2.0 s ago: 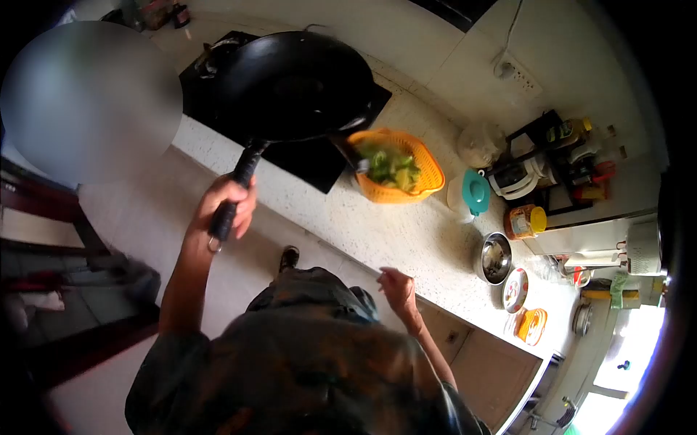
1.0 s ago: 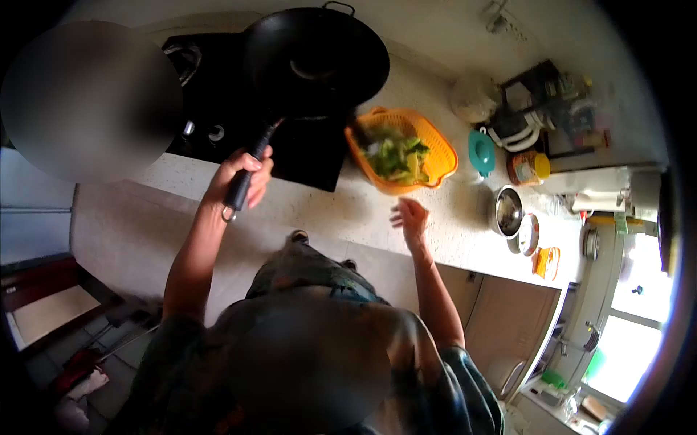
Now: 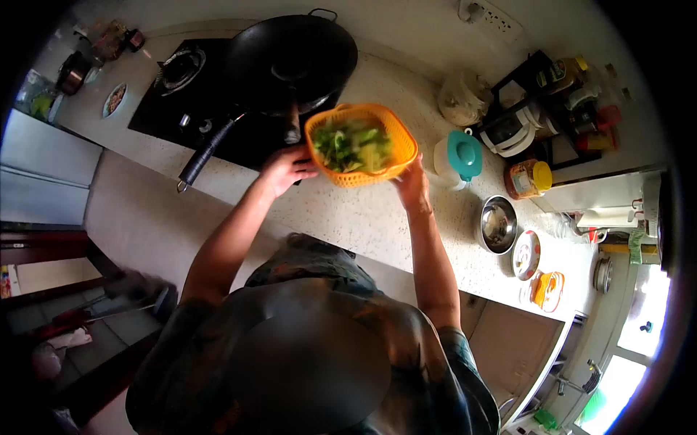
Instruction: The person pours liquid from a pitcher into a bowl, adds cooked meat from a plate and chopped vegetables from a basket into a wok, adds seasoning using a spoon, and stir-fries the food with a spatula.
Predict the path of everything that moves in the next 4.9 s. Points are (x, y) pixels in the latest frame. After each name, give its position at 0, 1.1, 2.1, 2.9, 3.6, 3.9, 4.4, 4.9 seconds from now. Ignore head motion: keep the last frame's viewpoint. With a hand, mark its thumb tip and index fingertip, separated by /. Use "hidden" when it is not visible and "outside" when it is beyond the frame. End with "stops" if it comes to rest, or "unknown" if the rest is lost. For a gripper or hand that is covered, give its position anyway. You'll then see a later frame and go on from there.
orange basket of green vegetables: (360, 145) (393, 177) (409, 192) stops
wooden-handled spatula: (292, 117) (292, 117) (294, 121) (300, 56) (278, 65) (256, 80) (261, 85) (232, 118)
left hand: (304, 150)/(314, 147) (340, 194)/(349, 175) (257, 207)/(267, 204) (222, 217)/(229, 215) (215, 218)/(223, 215) (213, 216)/(221, 214) (221, 215)/(229, 215) (227, 217)/(234, 216)
right hand: (421, 155)/(400, 150) (447, 186)/(427, 175) (282, 147)/(269, 102) (278, 68)/(281, 51) (265, 85)/(257, 72) (246, 109)/(238, 93) (250, 121)/(237, 107) (207, 163)/(210, 147)

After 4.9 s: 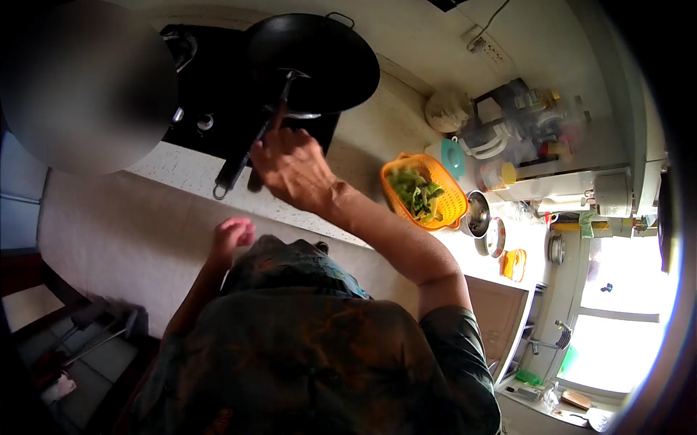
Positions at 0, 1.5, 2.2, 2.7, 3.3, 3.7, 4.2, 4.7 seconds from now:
wooden-handled spatula: (279, 115) (272, 132) stops
clear oil pitcher with white lid and handle: (486, 140) (493, 137) (498, 162) (522, 177) (479, 124) (438, 105) (422, 103) (412, 106)
left hand: (242, 224)/(248, 223) (303, 254)/(299, 253) (299, 255)/(299, 255) (279, 250)/(281, 254) (244, 262)/(245, 261) (225, 274)/(227, 273) (214, 281)/(217, 281) (204, 295)/(207, 294)
right hand: (267, 165)/(266, 146) (505, 137)/(496, 142) (520, 165)/(512, 171) (555, 184)/(543, 203) (531, 121)/(522, 112) (482, 76)/(486, 99) (463, 69)/(477, 90) (438, 61)/(435, 51)

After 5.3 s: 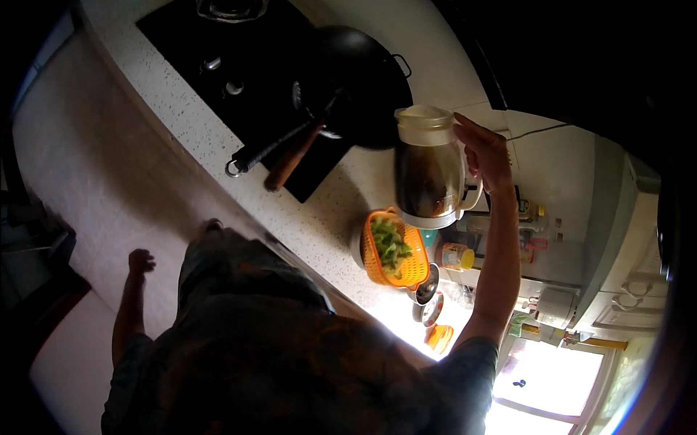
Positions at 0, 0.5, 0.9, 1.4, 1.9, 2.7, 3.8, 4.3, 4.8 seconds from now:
clear oil pitcher with white lid and handle: (429, 166) (431, 161) (429, 162) (428, 158) (428, 156) (428, 152) (433, 148) (437, 148) (434, 141)
left hand: (143, 250)/(146, 252) (143, 250)/(146, 251) (143, 248)/(145, 248) (143, 249)/(145, 249) (139, 244)/(142, 246) (402, 87)/(417, 83) (408, 100)/(418, 101) (412, 97)/(421, 97) (398, 88)/(410, 89)
right hand: (459, 130)/(457, 118) (453, 118)/(450, 108) (449, 114)/(445, 108) (443, 111)/(440, 104) (440, 109)/(437, 102) (445, 108)/(441, 103) (443, 106)/(438, 99) (443, 102)/(441, 97) (439, 93)/(437, 86)

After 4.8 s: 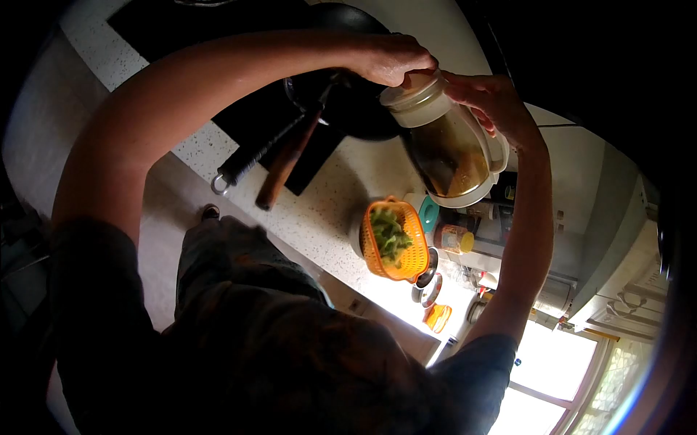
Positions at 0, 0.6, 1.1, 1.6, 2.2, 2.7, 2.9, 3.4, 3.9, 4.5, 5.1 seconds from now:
clear oil pitcher with white lid and handle: (442, 141) (444, 141) (448, 143) (465, 146) (468, 146) (475, 153) (477, 156) (479, 161) (511, 209) (490, 266) (476, 235)
left hand: (403, 79)/(416, 80) (410, 88)/(419, 84) (417, 88)/(426, 84) (202, 39)/(210, 26) (122, 204)/(126, 202) (125, 227)/(128, 228) (120, 234)/(120, 240) (124, 226)/(126, 230) (124, 227)/(126, 230) (135, 214)/(141, 222) (170, 264)/(167, 266)
right hand: (450, 90)/(448, 79) (451, 93)/(446, 87) (458, 100)/(453, 88) (505, 116)/(501, 109) (525, 134)/(519, 133) (537, 157)/(527, 152) (538, 164)/(527, 165) (538, 172)/(528, 178) (553, 244)/(548, 238) (506, 285)/(497, 288) (485, 249)/(481, 249)

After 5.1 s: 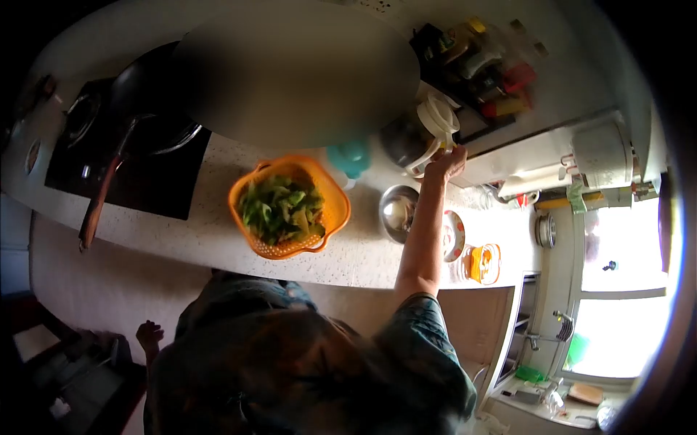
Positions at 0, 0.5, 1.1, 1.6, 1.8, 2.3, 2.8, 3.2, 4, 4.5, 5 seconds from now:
clear oil pitcher with white lid and handle: (419, 133) (406, 115) (403, 114) (403, 114) (403, 114) (403, 114) (403, 114) (403, 114) hidden hidden hidden
light blue dish of cooked meat: (33, 157) (33, 157) (33, 157) (33, 157) (33, 157) (33, 157) (33, 157) (35, 156) (32, 201) (38, 218) (67, 252)
left hand: (153, 320)/(152, 322) (161, 333)/(167, 339) (137, 316)/(141, 319) (99, 307)/(100, 308) (106, 312)/(106, 312) (52, 276)/(55, 274) (31, 179)/(33, 179) (37, 165)/(40, 166) (31, 220)/(35, 211) (38, 243)/(42, 233) (67, 280)/(73, 269)
right hand: (461, 145)/(456, 148) (435, 117)/(435, 119) (450, 129)/(451, 134) (227, 191)/(235, 170) (113, 192)/(119, 185) (112, 183)/(120, 175) (101, 221)/(118, 217) (89, 228)/(101, 226) (81, 245)/(86, 241) (100, 232)/(84, 190) (93, 220)/(84, 196)

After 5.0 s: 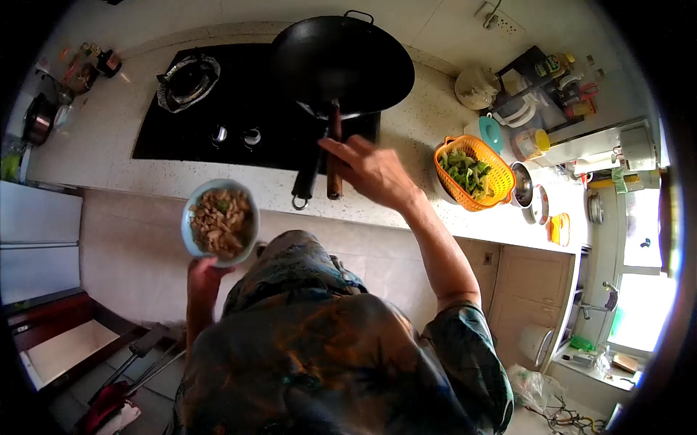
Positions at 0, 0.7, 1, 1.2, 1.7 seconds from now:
wooden-handled spatula: (334, 136) (347, 143) stops
light blue dish of cooked meat: (220, 222) (251, 245) (274, 242) (297, 231) (327, 219)
left hand: (213, 259)/(219, 244) (235, 275)/(242, 260) (255, 267)/(264, 254) (278, 259)/(285, 244) (309, 245)/(315, 233)
right hand: (337, 169)/(327, 140) (367, 183)/(373, 152) (372, 231)/(373, 223) (383, 242)/(383, 237) (412, 242)/(410, 239)

